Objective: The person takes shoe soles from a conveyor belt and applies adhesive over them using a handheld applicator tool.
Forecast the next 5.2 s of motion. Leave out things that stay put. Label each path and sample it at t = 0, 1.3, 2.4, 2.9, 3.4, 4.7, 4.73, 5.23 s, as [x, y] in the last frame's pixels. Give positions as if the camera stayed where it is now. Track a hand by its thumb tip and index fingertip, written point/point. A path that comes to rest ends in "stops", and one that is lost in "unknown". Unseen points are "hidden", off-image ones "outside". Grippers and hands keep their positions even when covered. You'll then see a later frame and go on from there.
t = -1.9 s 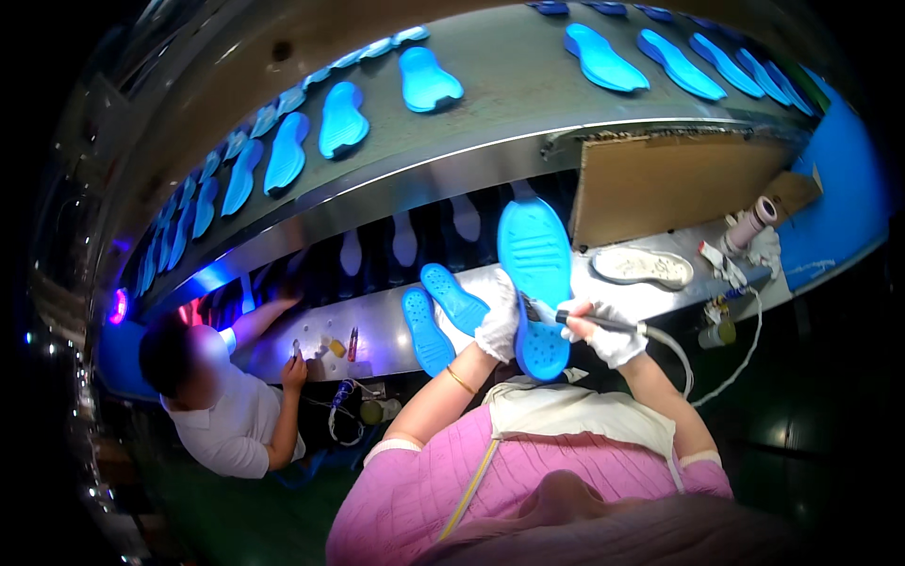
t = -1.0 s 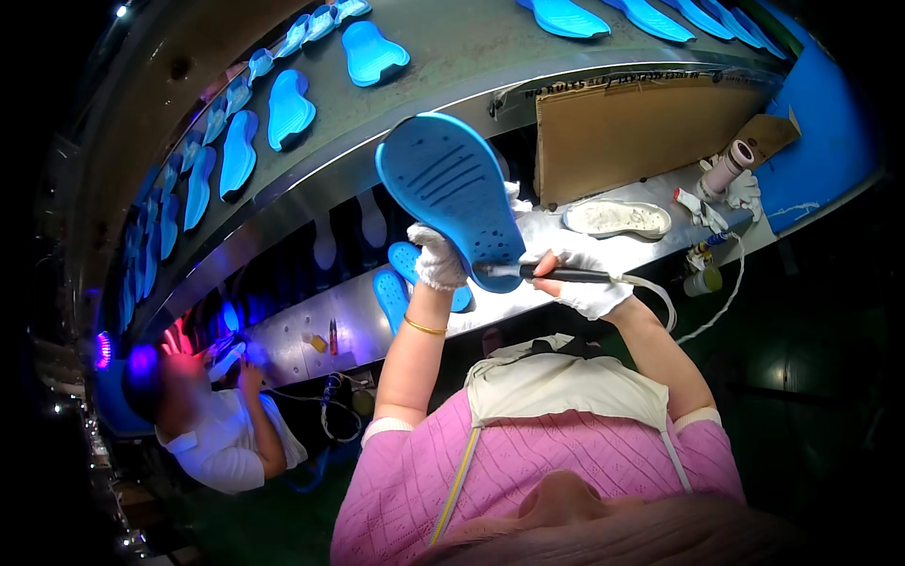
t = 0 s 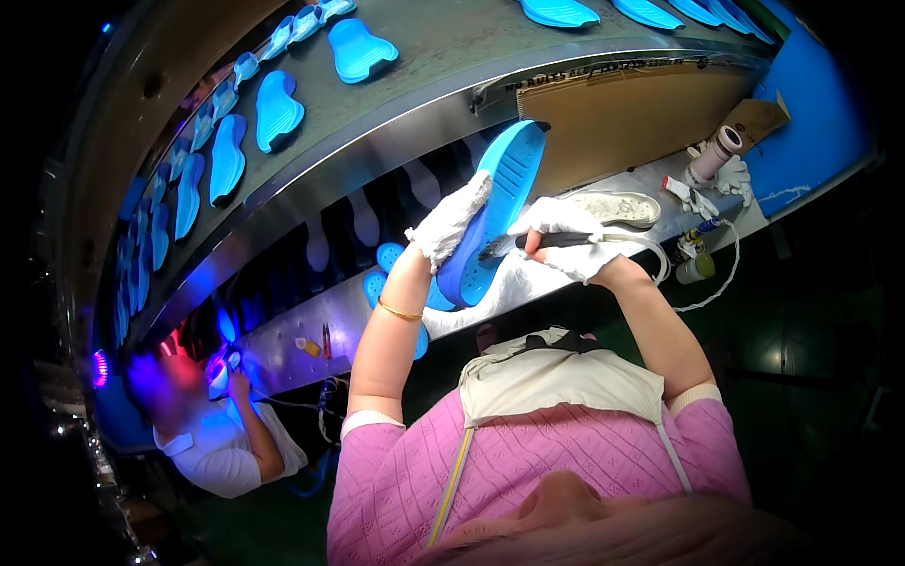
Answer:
adhesive applicator brush with hose: [544, 241] [542, 274] [546, 276] [534, 279] [544, 309] [602, 185] [600, 186] [577, 231]
blue shoe sole: [493, 212] [484, 235] [466, 190] [452, 181] [460, 179] [521, 228] [520, 226] [505, 205]
left hand: [483, 171]/[506, 182] [432, 214]/[486, 194] [417, 224]/[486, 183] [401, 214]/[471, 175] [401, 193]/[475, 170] [482, 196]/[533, 219] [479, 195]/[532, 217] [458, 197]/[504, 202]
right hand: [535, 260]/[533, 254] [521, 276]/[521, 262] [530, 286]/[529, 273] [526, 288]/[524, 279] [532, 329]/[528, 321] [580, 189]/[582, 183] [577, 195]/[579, 188] [567, 243]/[566, 239]

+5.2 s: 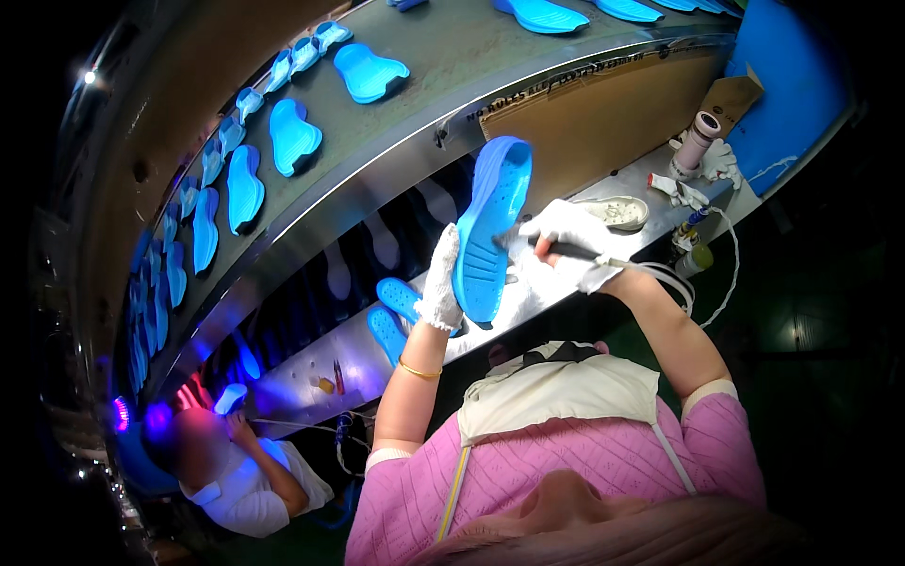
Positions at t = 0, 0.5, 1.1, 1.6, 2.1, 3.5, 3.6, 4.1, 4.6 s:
adhesive applicator brush with hose: [557, 248] [579, 177] [614, 198] [584, 222] [573, 226] [509, 312] [505, 317] [486, 300] [472, 303]
blue shoe sole: [489, 229] [497, 212] [436, 28] stops
blue shoe sole: [369, 72] [369, 72] [369, 72] [364, 83] [396, 338] [437, 340] [434, 339] [368, 309] [319, 316]
left hand: [444, 227]/[489, 226] [443, 217]/[498, 211] [487, 91]/[491, 62] [391, 130]/[381, 116] [321, 209]/[372, 233] [397, 314]/[441, 282] [411, 318]/[440, 288] [354, 316]/[411, 249] [317, 347]/[368, 249]
right hand: [550, 259]/[547, 256] [556, 185]/[562, 178] [596, 192]/[606, 185] [568, 228]/[575, 212] [557, 226]/[568, 212] [492, 330]/[495, 319] [499, 326]/[501, 317] [479, 307]/[480, 292] [463, 314]/[464, 306]

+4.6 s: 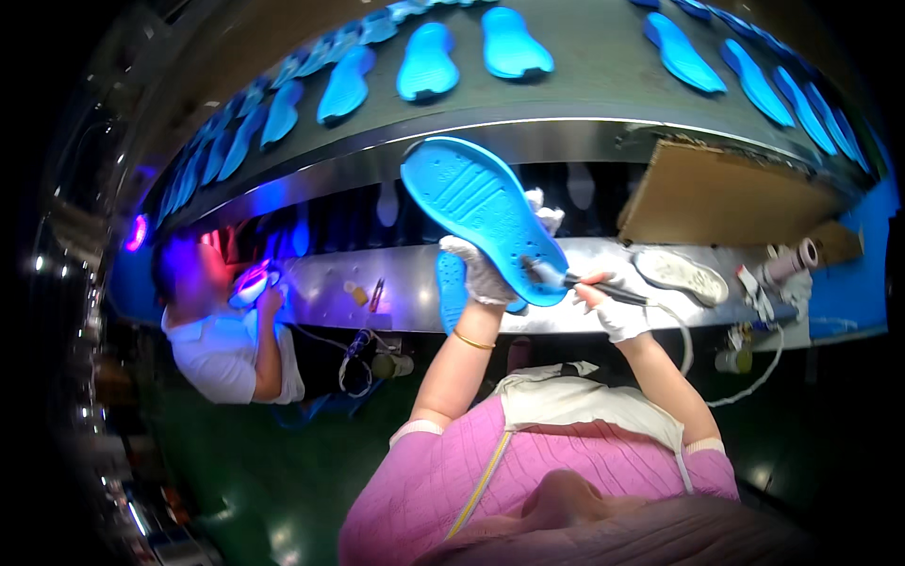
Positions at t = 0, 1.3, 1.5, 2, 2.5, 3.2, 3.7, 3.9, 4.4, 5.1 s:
adhesive applicator brush with hose: [588, 286] [621, 282] [626, 291] [638, 271] [601, 315] [609, 315] [617, 315] [586, 335] [600, 324] [600, 323]
blue shoe sole: [484, 219] [572, 246] [567, 239] [565, 273] [557, 263] [549, 257] [561, 225] [557, 214] [559, 211] [596, 259]
left hand: [432, 249]/[527, 190] [580, 208]/[585, 220] [566, 204]/[576, 215] [539, 250]/[576, 249] [522, 236]/[567, 233] [505, 222]/[565, 221] [510, 242]/[574, 219] [507, 239]/[569, 214] [509, 216]/[575, 207] [570, 218]/[590, 241]
right hand: [576, 291]/[579, 284] [602, 299]/[601, 295] [611, 301]/[613, 297] [618, 268]/[632, 261] [585, 305]/[591, 293] [587, 319]/[586, 314] [589, 321]/[593, 316] [573, 335]/[581, 328] [581, 329]/[583, 323] [585, 339]/[586, 331]

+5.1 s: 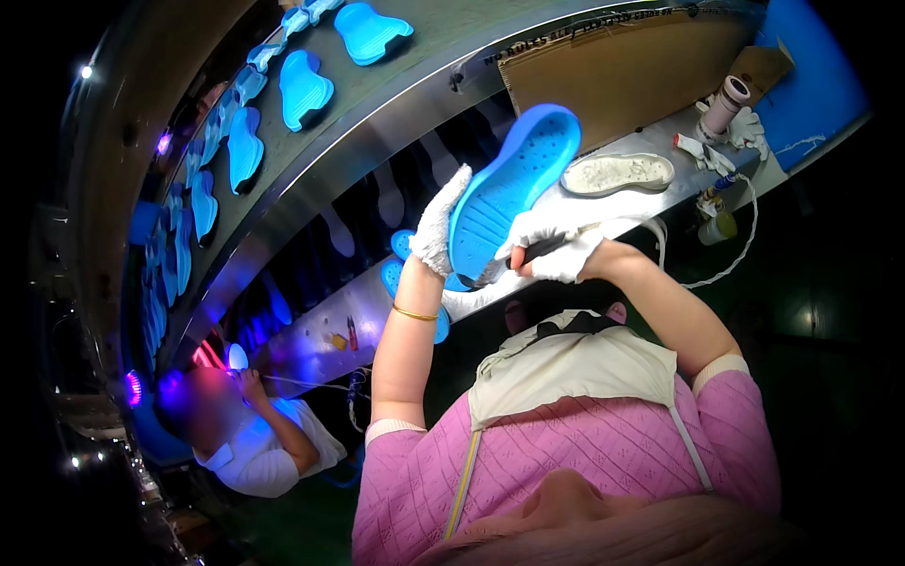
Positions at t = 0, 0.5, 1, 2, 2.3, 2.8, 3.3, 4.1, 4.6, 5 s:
adhesive applicator brush with hose: [534, 250] [546, 227] [559, 211] [575, 161] [557, 190] [632, 180] [577, 194] [505, 224] [475, 239] [483, 300]
blue shoe sole: [509, 194] [524, 201] [494, 191] [483, 150] [470, 111] outside outside stops
blue shoe sole: [371, 33] [371, 33] [371, 33] [371, 33] [371, 33] [371, 33] [297, 55] [441, 290] [458, 270] [448, 278]
left hand: [459, 169]/[494, 181] [477, 171]/[517, 190] [448, 178]/[504, 178] [425, 161]/[497, 146] [417, 124]/[502, 110] [444, 23]/outside [322, 86]/[310, 74] [356, 240]/[438, 212] [379, 243]/[433, 213] [370, 244]/[430, 217]
right hand: [527, 273]/[523, 265] [539, 251]/[538, 240] [556, 222]/[557, 217] [546, 166]/[548, 156] [537, 194]/[542, 185] [612, 177]/[622, 169] [558, 204]/[564, 185] [488, 231]/[496, 213] [455, 256]/[455, 239] [470, 302]/[468, 291]

